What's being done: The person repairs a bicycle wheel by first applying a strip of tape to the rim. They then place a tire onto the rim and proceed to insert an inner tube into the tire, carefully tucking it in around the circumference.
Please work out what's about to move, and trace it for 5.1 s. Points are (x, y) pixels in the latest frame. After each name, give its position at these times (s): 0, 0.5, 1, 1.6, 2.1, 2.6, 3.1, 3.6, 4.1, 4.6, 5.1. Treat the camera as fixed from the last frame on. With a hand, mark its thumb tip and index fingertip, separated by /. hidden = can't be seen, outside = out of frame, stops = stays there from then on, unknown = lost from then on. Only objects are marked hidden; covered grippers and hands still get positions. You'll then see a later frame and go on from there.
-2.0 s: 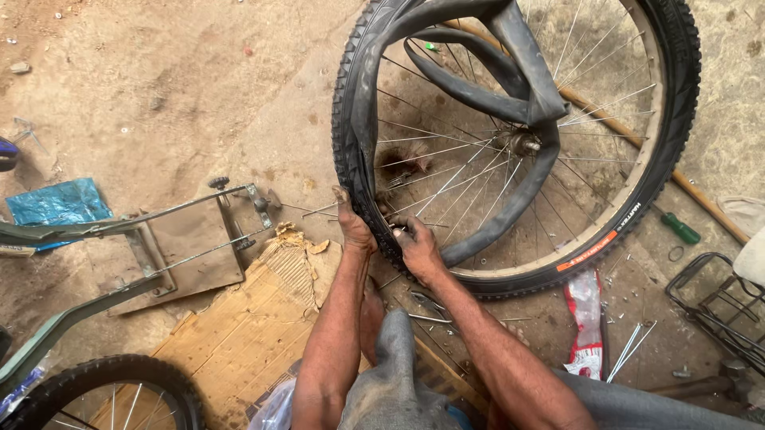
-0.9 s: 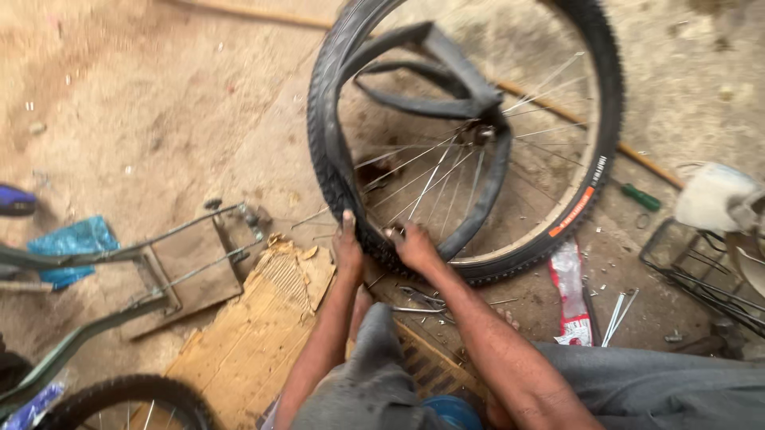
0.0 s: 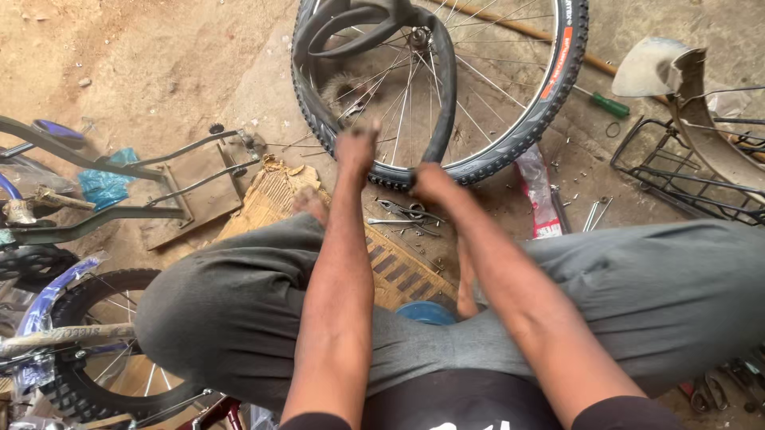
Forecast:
spoked bicycle wheel with black tire: (436, 42) (428, 43) outside (434, 9) (437, 19) (432, 34) (440, 3) (441, 11) (432, 46) stops
dark gray rubber inner tube: (400, 14) (400, 7) outside outside outside (388, 8) outside outside (415, 5) (414, 11) (419, 15)
long red and clear plastic wrapper: (539, 193) (539, 193) (539, 193) (527, 175) (591, 175) (559, 124) (575, 83) stops
left hand: (379, 121)/(370, 146) (348, 147)/(354, 159) (352, 48)/(369, 40) (368, 111)/(380, 114) (368, 113)/(377, 117) (387, 109)/(395, 120) (356, 106)/(371, 107) (368, 122)/(383, 127) (354, 149)/(374, 152) (354, 157)/(373, 159) (354, 158)/(373, 161)
right hand: (414, 189)/(414, 187) (446, 184)/(450, 188) (507, 93)/(507, 82) (533, 201)/(538, 207) (591, 172)/(597, 171) (507, 171)/(512, 165) (457, 247)/(459, 249) (438, 194)/(438, 192) (428, 151)/(429, 144) (414, 164)/(422, 158) (415, 160)/(417, 158)

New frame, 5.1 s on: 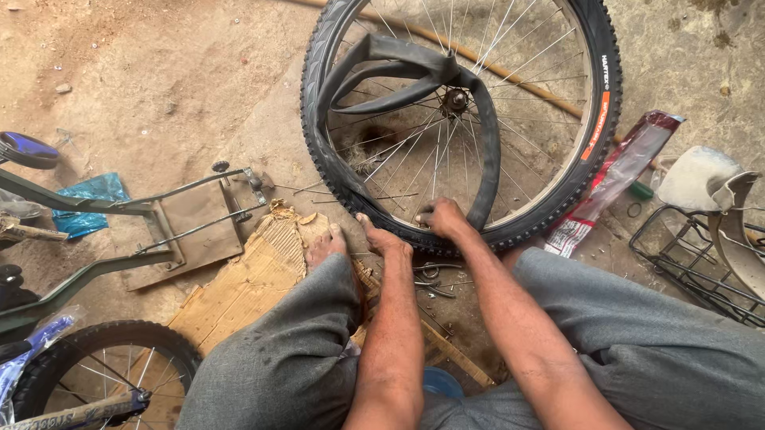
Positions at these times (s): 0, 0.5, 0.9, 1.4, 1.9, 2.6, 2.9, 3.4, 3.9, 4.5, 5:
left hand: (358, 215)/(374, 215) (351, 204)/(367, 202) (352, 200)/(367, 203) (351, 203)/(368, 205) stops
right hand: (419, 219)/(421, 215) (410, 217)/(411, 217) (408, 215)/(416, 213) (411, 222)/(410, 217) (408, 223)/(413, 215) (409, 223)/(408, 220) (406, 220)/(411, 217) (409, 226)/(407, 220) (410, 216)/(407, 208) stops

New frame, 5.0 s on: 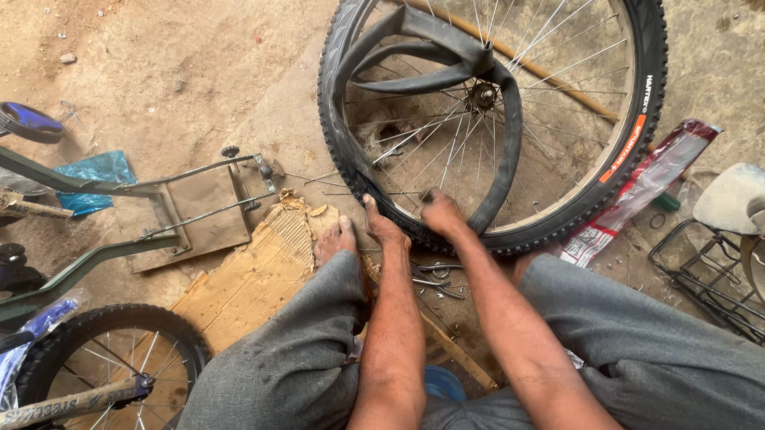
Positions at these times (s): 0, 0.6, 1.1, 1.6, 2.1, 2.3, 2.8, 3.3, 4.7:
dark gray rubber inner tube: (482, 59) (481, 58) (481, 58) (481, 54) (480, 54) (481, 54) (481, 56) (481, 51) (502, 85)
left hand: (365, 195)/(376, 192) (363, 197)/(377, 195) (363, 198)/(376, 194) (362, 194)/(376, 192) (362, 194)/(375, 192) (362, 193)/(376, 193) (362, 193)/(377, 193) (361, 185)/(365, 193) (380, 237)/(397, 196)
right hand: (427, 211)/(420, 196) (424, 210)/(419, 195) (422, 205)/(420, 196) (423, 201)/(420, 194) (420, 201)/(417, 195) (419, 200)/(417, 193) (419, 201)/(416, 196) (422, 200)/(418, 190) (457, 259)/(451, 220)

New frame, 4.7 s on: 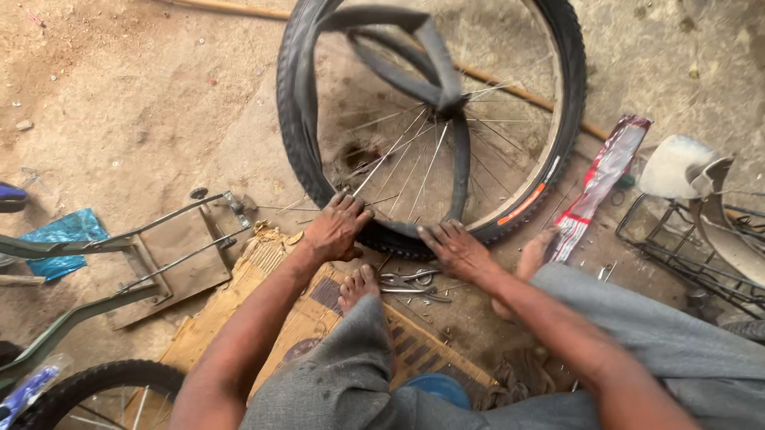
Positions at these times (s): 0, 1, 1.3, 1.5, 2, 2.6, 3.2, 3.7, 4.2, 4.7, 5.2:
spoked bicycle wheel with black tire: (435, 102) (448, 107) (443, 104) (443, 104) (436, 108) (429, 108) (422, 114) (425, 121) (430, 124) (420, 119) (424, 130)
dark gray rubber inner tube: (447, 96) (453, 45) (457, 20) (455, 39) (527, 63) (506, 66) (487, 73) (484, 76) (488, 84) (479, 91) (469, 114)
left hand: (355, 255)/(366, 214) (394, 246)/(393, 221) (391, 240)/(388, 217) (392, 240)/(388, 217) (380, 247)/(380, 204) (343, 225)/(359, 211) (320, 232)/(342, 210) (346, 254)/(355, 235) (370, 255)/(383, 238) (359, 254)/(372, 231) (354, 264)/(363, 244)
right hand: (434, 266)/(421, 229) (504, 26)/(482, 46) outside (459, 68)/(471, 22) (507, 133)/(519, 119) (400, 273)/(400, 228) (397, 262)/(385, 227) (375, 268)/(375, 236) (391, 256)/(389, 238) (422, 286)/(407, 235) (390, 290)/(389, 256)

